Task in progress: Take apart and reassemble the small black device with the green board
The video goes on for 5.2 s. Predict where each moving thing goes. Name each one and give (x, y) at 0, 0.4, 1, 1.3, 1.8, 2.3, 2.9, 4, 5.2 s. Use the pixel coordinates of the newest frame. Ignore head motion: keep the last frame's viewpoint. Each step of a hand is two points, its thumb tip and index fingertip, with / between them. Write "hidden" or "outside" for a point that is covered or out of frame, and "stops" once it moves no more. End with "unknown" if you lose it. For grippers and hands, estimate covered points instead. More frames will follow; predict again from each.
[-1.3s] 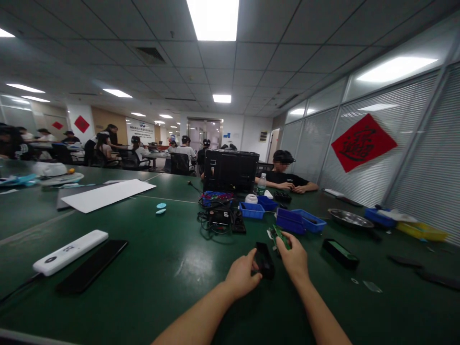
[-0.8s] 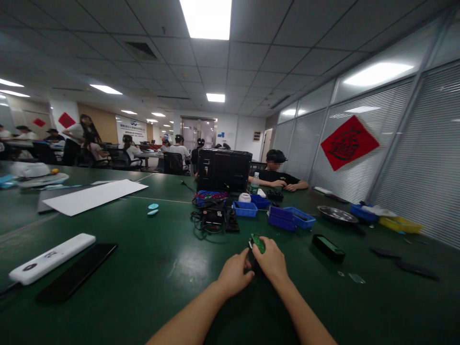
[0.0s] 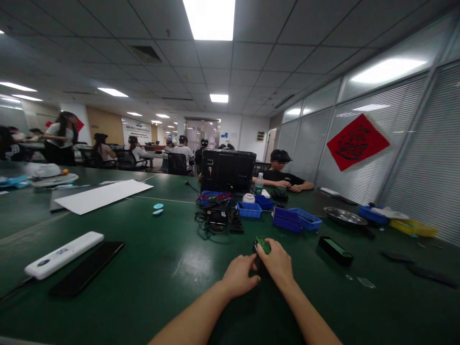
small black device casing: (259, 260) (256, 252) (259, 252) (268, 248) (258, 250) (259, 250) (258, 249) (249, 255) (249, 256)
left hand: (258, 280)/(259, 259) (259, 282)/(259, 270) (257, 276)/(260, 262) (257, 276)/(260, 261) (257, 276)/(260, 267) (257, 276)/(260, 266) (257, 276)/(261, 266) (245, 252)/(242, 241) (242, 254)/(241, 242)
right hand: (261, 245)/(264, 241) (259, 248)/(263, 245) (263, 253)/(270, 256) (270, 250)/(278, 252) (260, 255)/(264, 246) (263, 256)/(265, 246) (267, 255)/(265, 248) (256, 245)/(254, 245) (258, 253)/(256, 246)

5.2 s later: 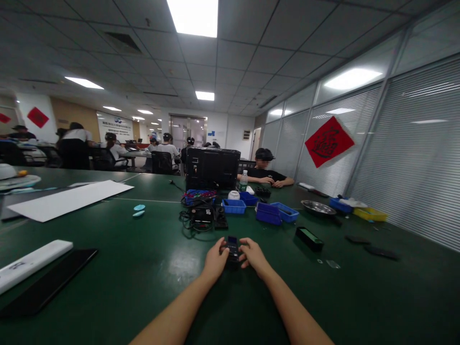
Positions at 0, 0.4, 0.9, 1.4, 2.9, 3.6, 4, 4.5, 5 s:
small black device casing: (232, 250) (233, 251) (223, 247) (221, 245) (154, 236) (149, 237) (183, 241) (208, 245) (236, 250)
left hand: (226, 249)/(225, 238) (228, 250)/(227, 240) (227, 255)/(221, 236) (221, 253)/(221, 236) (156, 241)/(152, 231) (155, 237)/(146, 235) (186, 243)/(177, 236) (211, 248)/(202, 237) (236, 252)/(230, 240)
right hand: (241, 246)/(239, 241) (240, 247)/(238, 244) (231, 254)/(228, 248) (238, 250)/(235, 245) (242, 248)/(239, 246) (242, 249)/(238, 247) (242, 250)/(238, 248) (241, 250)/(237, 248) (243, 243)/(239, 244)

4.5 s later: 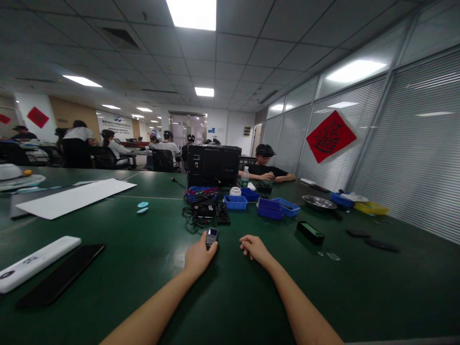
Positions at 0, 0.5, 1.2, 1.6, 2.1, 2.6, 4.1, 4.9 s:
small black device casing: (211, 240) (239, 244) (259, 235) (268, 219) (236, 240) (240, 245) (244, 245) (245, 244)
left hand: (215, 242)/(206, 232) (239, 246)/(233, 234) (234, 255)/(238, 246) (236, 254)/(239, 245) (238, 254)/(239, 255) (240, 260)/(244, 254) (242, 268)/(250, 252) (241, 263)/(247, 253)
right hand: (244, 244)/(240, 242) (246, 238)/(242, 238) (259, 239)/(263, 235) (267, 222)/(273, 214) (248, 235)/(244, 232) (258, 239)/(261, 229) (264, 233)/(266, 230) (256, 240)/(255, 235)

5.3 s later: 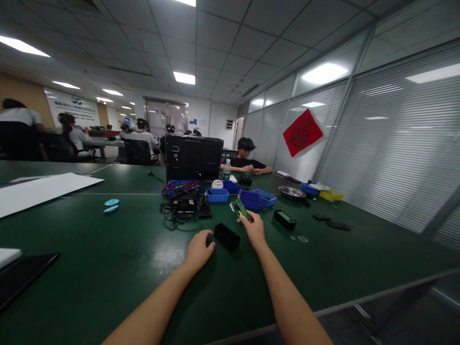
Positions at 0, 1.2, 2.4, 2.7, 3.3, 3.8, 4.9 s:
small black device casing: (227, 237) (223, 236) (222, 241) (220, 240) (221, 232) (222, 232) (214, 237)
green circuit board with display: (241, 210) (226, 228) (222, 234) (220, 233) hidden hidden hidden
right hand: (241, 217)/(243, 213) (225, 235)/(231, 229) (226, 231)/(226, 241) (224, 235)/(225, 236) (225, 237)/(224, 228) (226, 240)/(230, 225) (220, 235)/(214, 230)

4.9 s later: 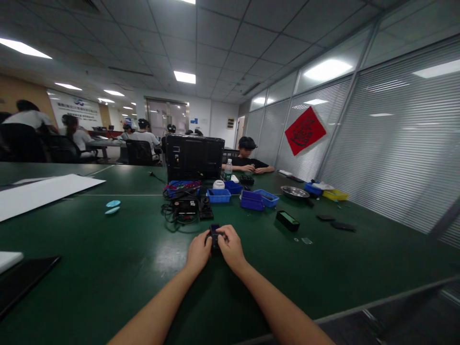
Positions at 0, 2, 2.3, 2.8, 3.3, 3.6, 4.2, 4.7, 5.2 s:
small black device casing: (216, 240) (123, 240) (120, 239) (117, 236) (115, 238) (134, 241) (189, 236) (217, 236) (229, 230)
left hand: (209, 238)/(210, 231) (126, 246)/(112, 236) (125, 242)/(108, 233) (117, 241)/(114, 233) (116, 237)/(101, 237) (135, 241)/(126, 238) (194, 239)/(185, 228) (213, 238)/(212, 231) (214, 250)/(222, 242)
right hand: (221, 237)/(216, 232) (220, 240)/(217, 242) (219, 241)/(219, 244) (227, 230)/(226, 233) (236, 223)/(235, 225) (240, 222)/(238, 224) (238, 223)/(236, 225) (230, 228)/(228, 228) (230, 237)/(230, 224)

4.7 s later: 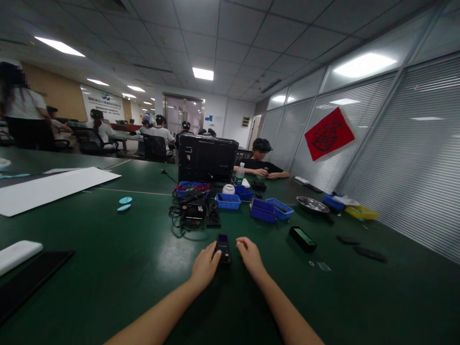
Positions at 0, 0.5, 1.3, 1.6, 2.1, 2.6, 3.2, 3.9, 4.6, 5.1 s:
small black device casing: (223, 249) (235, 244) (250, 243) (249, 242) (252, 240) (245, 241) (256, 232) (233, 248) stops
green circuit board with display: hidden hidden (245, 249) hidden hidden hidden hidden (252, 238) (259, 243) (253, 243)
left hand: (218, 251)/(218, 242) (218, 265)/(227, 256) (219, 267)/(224, 252) (219, 267)/(224, 252) (219, 267)/(225, 253) (219, 268)/(224, 253) (220, 265)/(223, 248) (229, 264)/(233, 258) (228, 269)/(235, 256) (228, 269)/(235, 257)
right hand: (238, 242)/(235, 241) (236, 252)/(237, 237) (250, 242)/(253, 239) (245, 244)/(255, 234) (256, 247)/(257, 234) (247, 249)/(251, 234) (254, 235)/(259, 227) (255, 239)/(252, 236) (260, 240)/(262, 238) (256, 241)/(257, 239)

